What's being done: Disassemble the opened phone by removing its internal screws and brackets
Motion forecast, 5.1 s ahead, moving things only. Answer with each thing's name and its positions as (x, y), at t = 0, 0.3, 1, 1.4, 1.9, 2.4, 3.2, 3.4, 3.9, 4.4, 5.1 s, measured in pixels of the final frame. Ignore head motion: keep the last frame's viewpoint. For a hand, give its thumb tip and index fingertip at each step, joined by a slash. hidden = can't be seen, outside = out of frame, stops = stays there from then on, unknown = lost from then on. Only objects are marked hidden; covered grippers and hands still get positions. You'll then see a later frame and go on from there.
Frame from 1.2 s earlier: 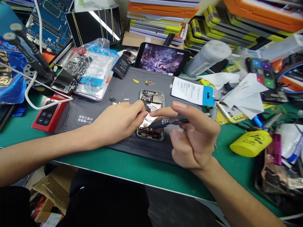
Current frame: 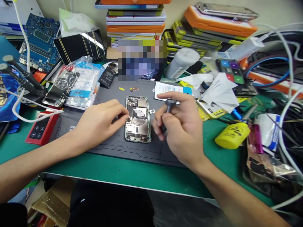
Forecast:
dark precision screwdriver: (169, 111) (146, 127) (147, 125) (146, 123) (146, 121) (149, 116) (148, 118) (148, 118) (145, 117) (144, 119) (155, 111)
left hand: (126, 116)/(126, 118) (128, 124)/(125, 126) (127, 125)/(123, 127) (127, 126)/(123, 128) (126, 125)/(127, 127) (130, 129)/(131, 131) (132, 132)/(133, 134) (134, 134)/(135, 137) (130, 143)/(133, 150) (98, 121)/(101, 123) (93, 121)/(98, 121)
right hand: (158, 112)/(155, 98) (138, 126)/(133, 126) (136, 126)/(133, 128) (136, 124)/(133, 129) (137, 122)/(132, 120) (141, 118)/(136, 109) (140, 120)/(134, 113) (140, 120)/(133, 113) (138, 119)/(131, 114) (138, 121)/(131, 116) (149, 112)/(146, 98)

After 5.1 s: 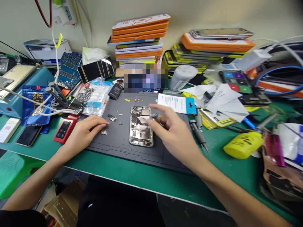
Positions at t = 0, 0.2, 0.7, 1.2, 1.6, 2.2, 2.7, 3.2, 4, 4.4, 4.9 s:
dark precision screwdriver: (156, 118) (193, 101) (207, 121) (230, 140) (191, 121) (174, 131) (143, 119) (138, 125) (135, 127) (135, 128) (137, 127)
left hand: (104, 125)/(108, 126) (104, 131)/(103, 126) (102, 130)/(102, 127) (124, 139)/(128, 133) (125, 143)/(132, 134) (126, 144)/(133, 136) (126, 144)/(132, 136) (126, 145)/(132, 137) (126, 144)/(132, 137) (126, 144)/(131, 138) (123, 141)/(130, 137)
right hand: (150, 119)/(148, 107) (192, 95)/(192, 79) (204, 128)/(204, 115) (237, 129)/(263, 112) (186, 126)/(188, 113) (166, 134)/(178, 117) (135, 125)/(144, 105) (131, 132)/(135, 116) (133, 132)/(131, 117) (135, 136)/(132, 118) (134, 134)/(137, 114)

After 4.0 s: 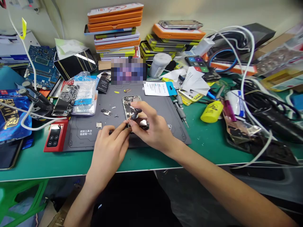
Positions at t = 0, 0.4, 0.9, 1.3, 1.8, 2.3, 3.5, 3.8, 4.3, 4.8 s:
dark precision screwdriver: (134, 116) (137, 116) (139, 115) (144, 120) (150, 108) (147, 111) (147, 117) (147, 116) (147, 115) (154, 110)
left hand: (127, 136)/(131, 128) (127, 136)/(131, 129) (124, 133)/(130, 127) (127, 135)/(128, 130) (125, 133)/(126, 136) (124, 133)/(124, 137) (124, 134)/(124, 137) stops
right hand: (131, 122)/(130, 106) (135, 125)/(134, 106) (135, 123)/(137, 101) (138, 127)/(146, 105) (143, 115)/(150, 93) (142, 118)/(146, 97) (139, 123)/(142, 106) (141, 123)/(141, 107) (145, 123)/(147, 102) (143, 120)/(155, 100)

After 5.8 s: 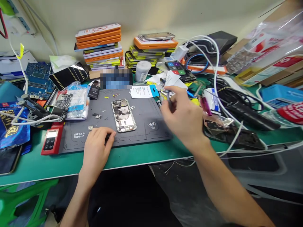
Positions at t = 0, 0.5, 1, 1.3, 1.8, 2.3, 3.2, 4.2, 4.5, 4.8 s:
dark precision screwdriver: (169, 101) (167, 99) hidden hidden hidden (162, 103) stops
gray precision screwdriver: hidden hidden (162, 103) (155, 115) (157, 113) (129, 116) (124, 119) (130, 120) (125, 128) (141, 117)
right hand: (163, 103)/(163, 90) (166, 103)/(164, 103) (164, 105)/(165, 104) (155, 116)/(156, 112) (152, 118)/(154, 109) (128, 122)/(129, 105) (125, 125)/(119, 112) (126, 128)/(128, 111) (124, 134)/(127, 120) (136, 124)/(140, 109)

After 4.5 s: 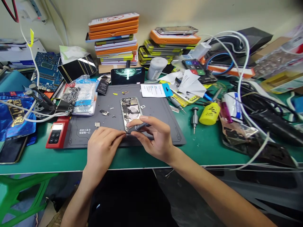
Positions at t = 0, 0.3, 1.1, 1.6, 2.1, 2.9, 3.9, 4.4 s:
gray precision screwdriver: (137, 127) (157, 117) (135, 124) (134, 123) (137, 125) (164, 127) (167, 120) (164, 119)
small black phone component: hidden hidden hidden hidden (93, 133) (116, 132) (115, 131) (113, 126)
left hand: (123, 134)/(124, 134) (122, 133)/(123, 135) (119, 132)/(122, 134) (120, 132)/(122, 134) (91, 132)/(92, 133) (113, 131)/(114, 130) (116, 132)/(115, 129) (112, 128)/(111, 123)
right hand: (133, 134)/(142, 119) (149, 124)/(158, 108) (134, 126)/(129, 125) (134, 126)/(129, 122) (133, 126)/(129, 126) (161, 127)/(156, 120) (165, 123)/(160, 108) (165, 123)/(161, 114)

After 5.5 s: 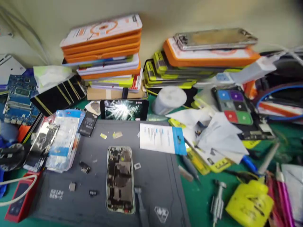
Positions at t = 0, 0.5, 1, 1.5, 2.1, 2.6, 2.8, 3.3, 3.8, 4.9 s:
gray precision screwdriver: (142, 209) (142, 209) (142, 209) (142, 209) (155, 207) outside outside outside stops
small black phone component: (93, 192) (93, 192) (93, 192) (93, 192) (97, 197) (99, 198) (99, 199) (99, 199) (100, 199) (101, 206)

